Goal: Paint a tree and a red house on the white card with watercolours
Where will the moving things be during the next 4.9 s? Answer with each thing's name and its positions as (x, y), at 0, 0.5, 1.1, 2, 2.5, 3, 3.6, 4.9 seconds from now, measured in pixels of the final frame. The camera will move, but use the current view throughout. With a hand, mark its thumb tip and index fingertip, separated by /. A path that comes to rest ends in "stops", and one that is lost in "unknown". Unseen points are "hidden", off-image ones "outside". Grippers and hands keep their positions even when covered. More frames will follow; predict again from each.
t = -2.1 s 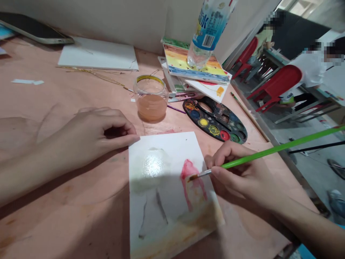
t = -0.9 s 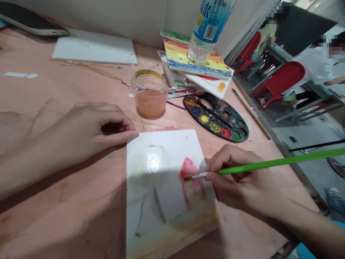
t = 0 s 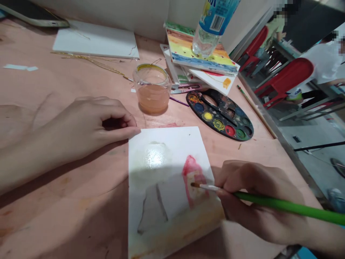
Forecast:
green-handled paintbrush: (270, 204) (267, 210) (268, 206) (267, 214) (272, 214) (273, 217) (270, 221) (264, 206)
right hand: (219, 192)/(230, 203) (221, 200)/(240, 215) (219, 193)/(231, 204) (222, 200)/(237, 215) (234, 195)/(253, 214) (235, 196)/(247, 219) (226, 205)/(250, 224) (218, 191)/(225, 201)

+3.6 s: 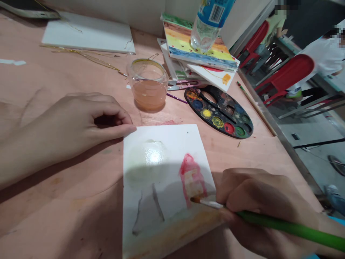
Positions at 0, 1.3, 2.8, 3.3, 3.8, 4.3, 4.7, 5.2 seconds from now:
green-handled paintbrush: (270, 222) (264, 207) (269, 207) (269, 205) (272, 203) (271, 204) (272, 213) (272, 212)
right hand: (224, 205)/(249, 226) (216, 191)/(223, 201) (232, 189)/(249, 205) (225, 187)/(234, 204) (232, 185)/(247, 202) (233, 187)/(249, 204) (227, 199)/(251, 212) (235, 198)/(266, 219)

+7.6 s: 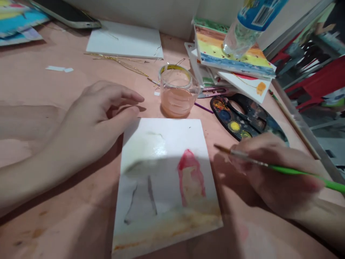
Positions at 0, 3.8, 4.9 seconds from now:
left hand: (139, 111)/(144, 103) (156, 122)/(147, 124) (155, 125)/(145, 123)

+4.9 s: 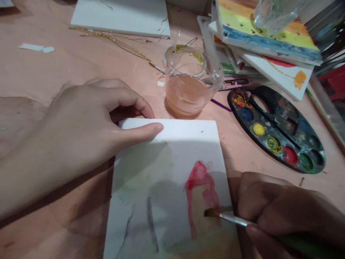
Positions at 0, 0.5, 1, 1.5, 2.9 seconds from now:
green-handled paintbrush: (276, 236) (265, 239) hidden outside outside
white card with tree and red house painting: (169, 198) (171, 196) (173, 194) (175, 189) (175, 190)
right hand: (235, 227)/(268, 248) (222, 241)/(253, 238) outside (265, 84)/(264, 96) (263, 84)/(260, 98)

